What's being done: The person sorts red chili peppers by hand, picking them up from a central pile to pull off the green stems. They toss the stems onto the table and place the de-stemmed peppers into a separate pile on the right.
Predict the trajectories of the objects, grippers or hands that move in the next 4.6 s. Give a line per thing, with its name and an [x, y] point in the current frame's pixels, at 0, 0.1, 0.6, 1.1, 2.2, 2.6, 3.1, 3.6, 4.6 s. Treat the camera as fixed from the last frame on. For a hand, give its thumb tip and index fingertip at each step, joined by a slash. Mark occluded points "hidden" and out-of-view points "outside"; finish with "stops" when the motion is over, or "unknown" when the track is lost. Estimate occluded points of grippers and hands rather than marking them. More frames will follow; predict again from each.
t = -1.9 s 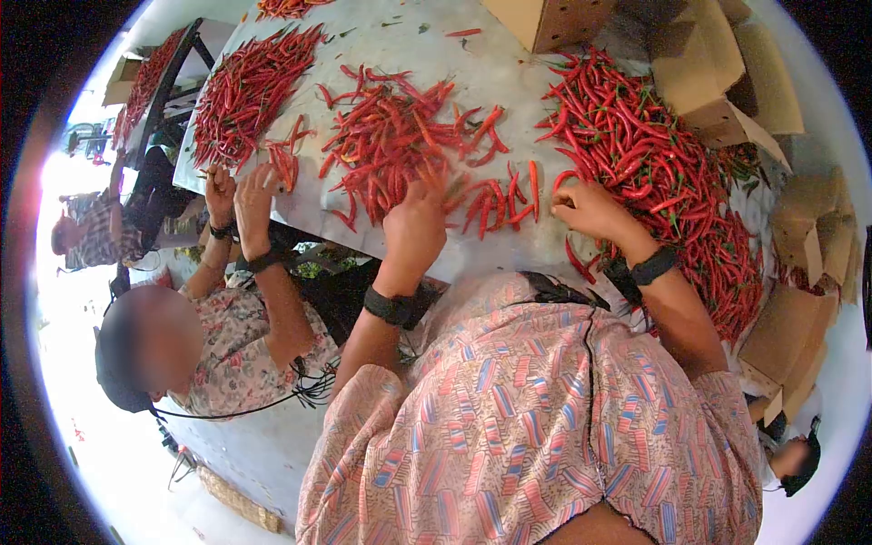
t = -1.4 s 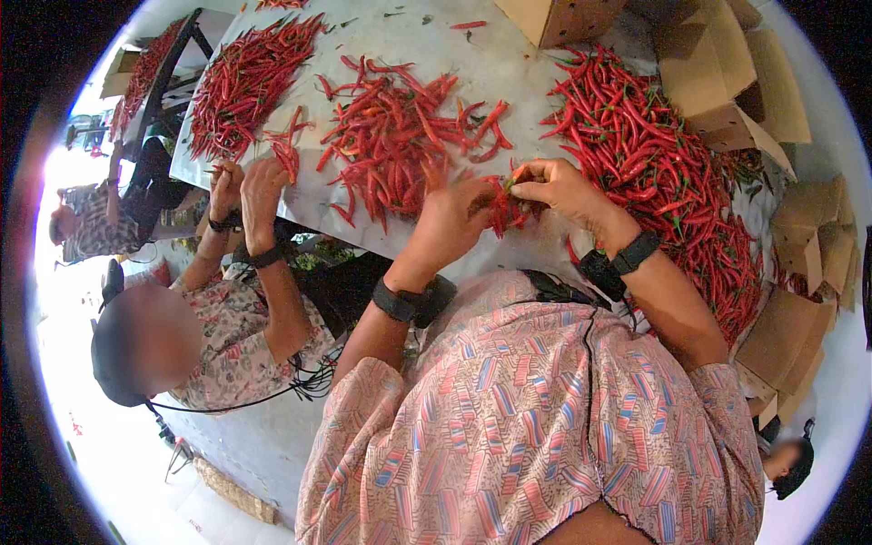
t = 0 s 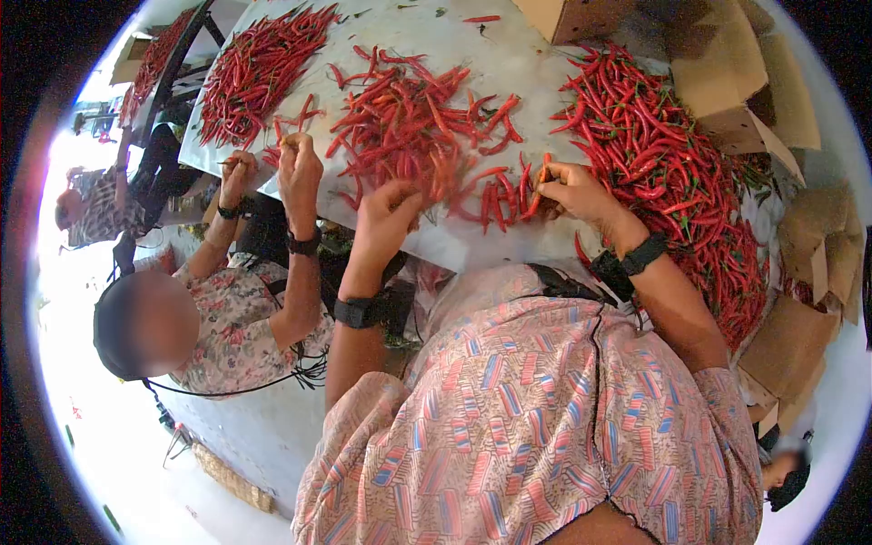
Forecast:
orange-red chili pepper: hidden hidden hidden hidden hidden [454, 175] [494, 174] [507, 169] [525, 159]
left hand: [415, 198]/[420, 195] [417, 228]/[416, 225] [476, 213]/[481, 199] [477, 169]/[473, 163] [429, 220]/[412, 214] [437, 211]/[431, 205] [479, 211]/[480, 207] [491, 205]/[499, 200] [499, 206]/[499, 209]
right hand: [536, 186]/[534, 188] [538, 188]/[537, 190] [535, 196]/[537, 197] [530, 200]/[527, 198] [571, 176]/[566, 171] [565, 182]/[560, 177] [492, 191]/[485, 182] [503, 176]/[495, 178] [511, 192]/[507, 184]

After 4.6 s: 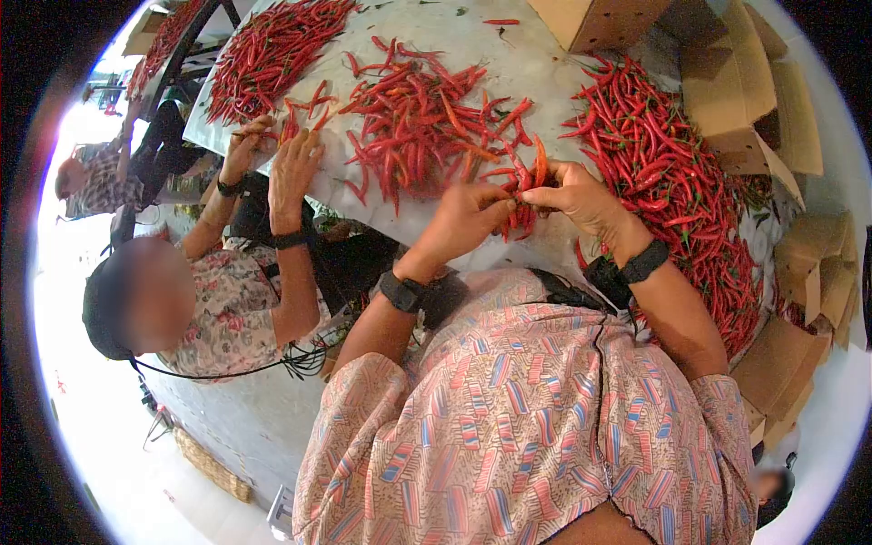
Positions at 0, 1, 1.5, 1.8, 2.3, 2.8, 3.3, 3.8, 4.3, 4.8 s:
left hand: [511, 205]/[509, 209] [437, 188]/[446, 180] [492, 215]/[494, 208] [499, 217]/[505, 204] [502, 215]/[504, 200] [481, 209]/[481, 193] [430, 214]/[429, 201] [443, 209]/[440, 201] [473, 205]/[474, 199] [476, 213]/[476, 162]
right hand: [524, 192]/[521, 185] [537, 218]/[531, 198] [527, 211]/[506, 183] [523, 219]/[511, 196] [523, 217]/[505, 189] [518, 217]/[506, 196] [527, 216]/[514, 205] [527, 216]/[520, 205] [510, 205]/[501, 187] [499, 204]/[505, 191]

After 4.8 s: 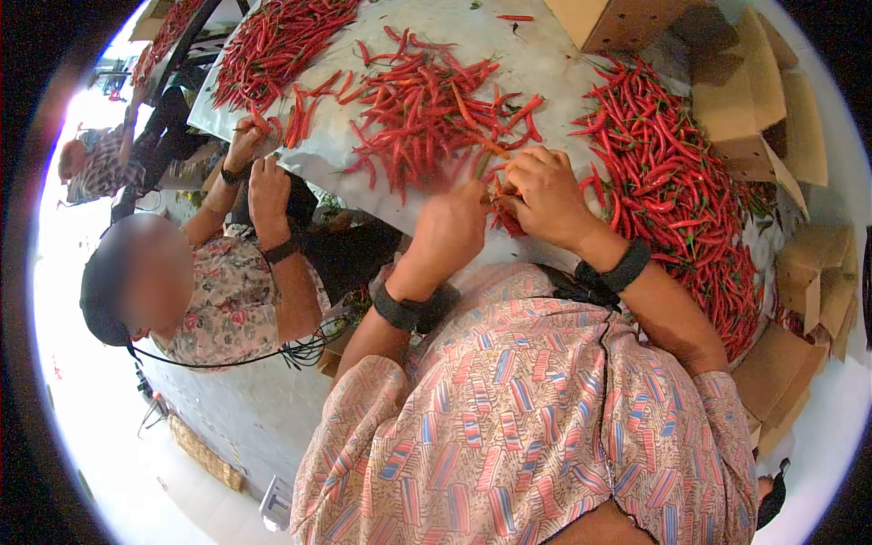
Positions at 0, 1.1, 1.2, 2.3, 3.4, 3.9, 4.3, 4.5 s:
left hand: [480, 207]/[483, 156] [434, 183]/[411, 178] [433, 181]/[411, 178] [483, 187]/[481, 170] [448, 139]/[444, 134] [499, 172]/[498, 164] [496, 176]/[495, 178] [491, 186]/[491, 198]
right hand: [504, 199]/[511, 187] [545, 202]/[543, 189] [545, 202]/[542, 189] [517, 188]/[519, 181] [508, 185]/[501, 167] [512, 186]/[506, 176] [510, 198]/[500, 183] [514, 202]/[507, 190]

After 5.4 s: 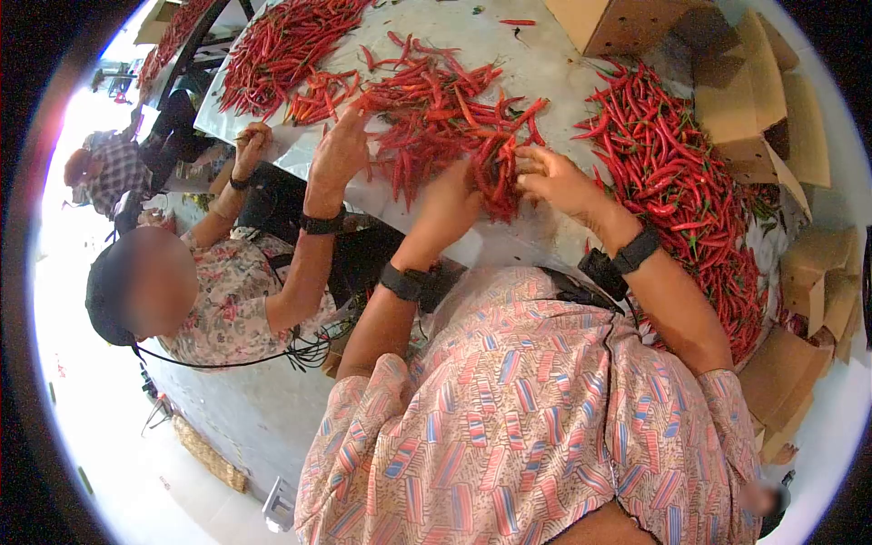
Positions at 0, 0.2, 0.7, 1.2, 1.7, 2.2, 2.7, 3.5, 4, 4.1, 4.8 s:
thin red chili pepper: hidden hidden hidden [517, 156] [534, 162] [537, 167] hidden hidden hidden hidden hidden
small orange-red chili pepper: hidden hidden hidden hidden hidden hidden hidden [457, 160] [512, 163] [514, 162] hidden
left hand: [484, 190]/[483, 164] [451, 169]/[453, 150] [415, 146]/[423, 127] [493, 186]/[495, 170] [497, 194]/[496, 167] [455, 195]/[452, 183] [415, 184]/[395, 170] [454, 179]/[444, 170] [484, 185]/[489, 166] [487, 178]/[489, 157] [484, 161]/[477, 149]
right hand: [517, 180]/[507, 152] [542, 161]/[532, 136] [536, 168]/[528, 144] [521, 176]/[514, 160] [518, 188]/[515, 178] [516, 182]/[516, 175] [506, 166]/[516, 175] [521, 175]/[519, 174] [520, 155]/[516, 155] [521, 154]/[518, 154] [521, 169]/[524, 166]

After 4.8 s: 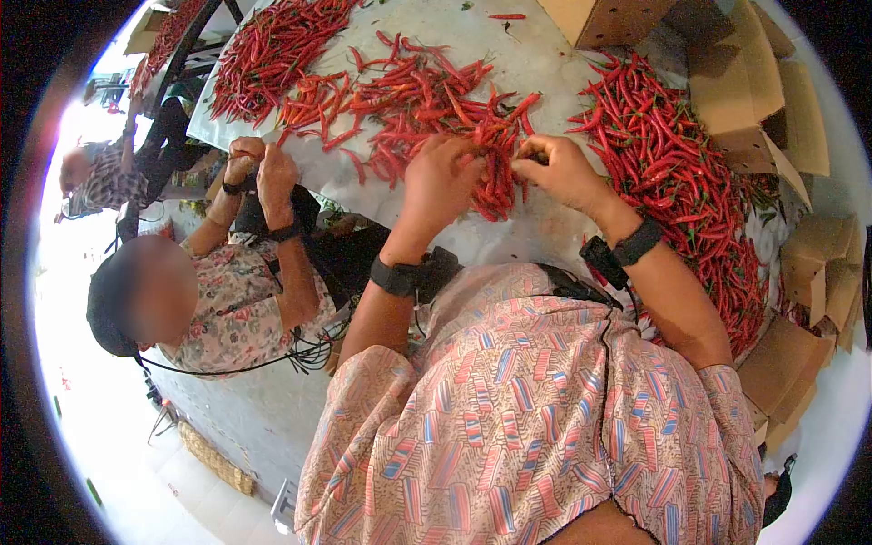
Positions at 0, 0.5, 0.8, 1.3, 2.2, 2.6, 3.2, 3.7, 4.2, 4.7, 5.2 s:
dark red chili pepper: hidden hidden hidden hidden hidden hidden hidden hidden [501, 174] [500, 187] [494, 197]
left hand: [478, 159]/[471, 147] [423, 231]/[413, 226] [469, 222]/[459, 213] [451, 209]/[457, 189] [465, 189]/[469, 191] [423, 239]/[417, 238] [474, 209]/[470, 196] [482, 184]/[481, 176] [499, 188]/[499, 180] [493, 191]/[491, 184] [477, 192]/[476, 186]
right hand: [516, 166]/[519, 162] [497, 211]/[497, 203] [499, 228]/[490, 215] [510, 240]/[493, 218] [490, 213]/[476, 199] [505, 191]/[507, 190] [517, 182]/[511, 176] [512, 179]/[510, 178] [506, 192]/[496, 185] [503, 199]/[498, 195] [487, 191]/[489, 186]

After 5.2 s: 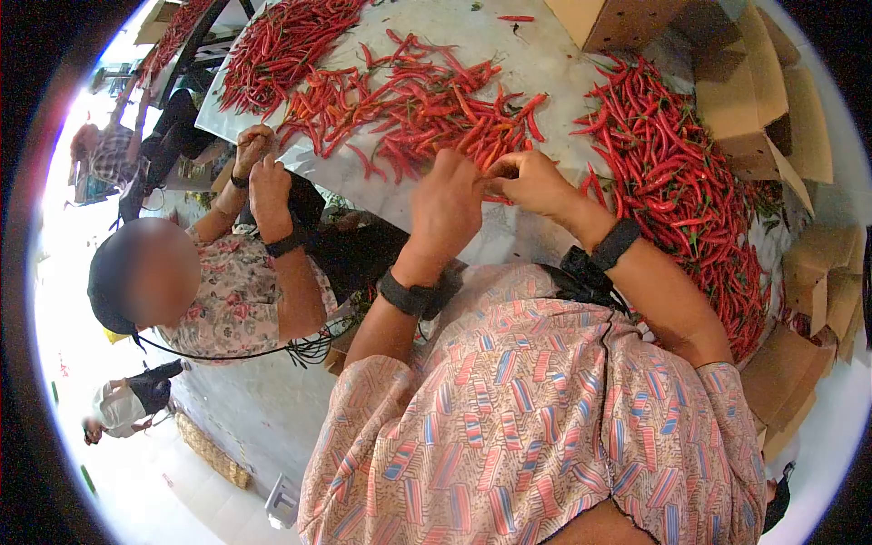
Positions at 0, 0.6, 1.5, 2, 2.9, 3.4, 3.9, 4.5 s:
red chili pepper: hidden hidden [506, 143] [504, 175] hidden hidden hidden hidden
red chili pepper with green stem: hidden hidden hidden hidden hidden hidden [496, 120] [530, 148]
left hand: [475, 185]/[474, 179] [453, 142]/[457, 130] [503, 143]/[498, 139] [499, 151]/[501, 160] [431, 163]/[432, 153] [447, 126]/[454, 118] [488, 123]/[484, 129] [517, 140]/[506, 149]
right hand: [485, 186]/[488, 181] [518, 177]/[522, 177] [512, 163]/[504, 161] [513, 175]/[507, 170] [602, 148]/[594, 145] [689, 148]/[691, 143] [545, 152]/[538, 136] [535, 172]/[528, 165]

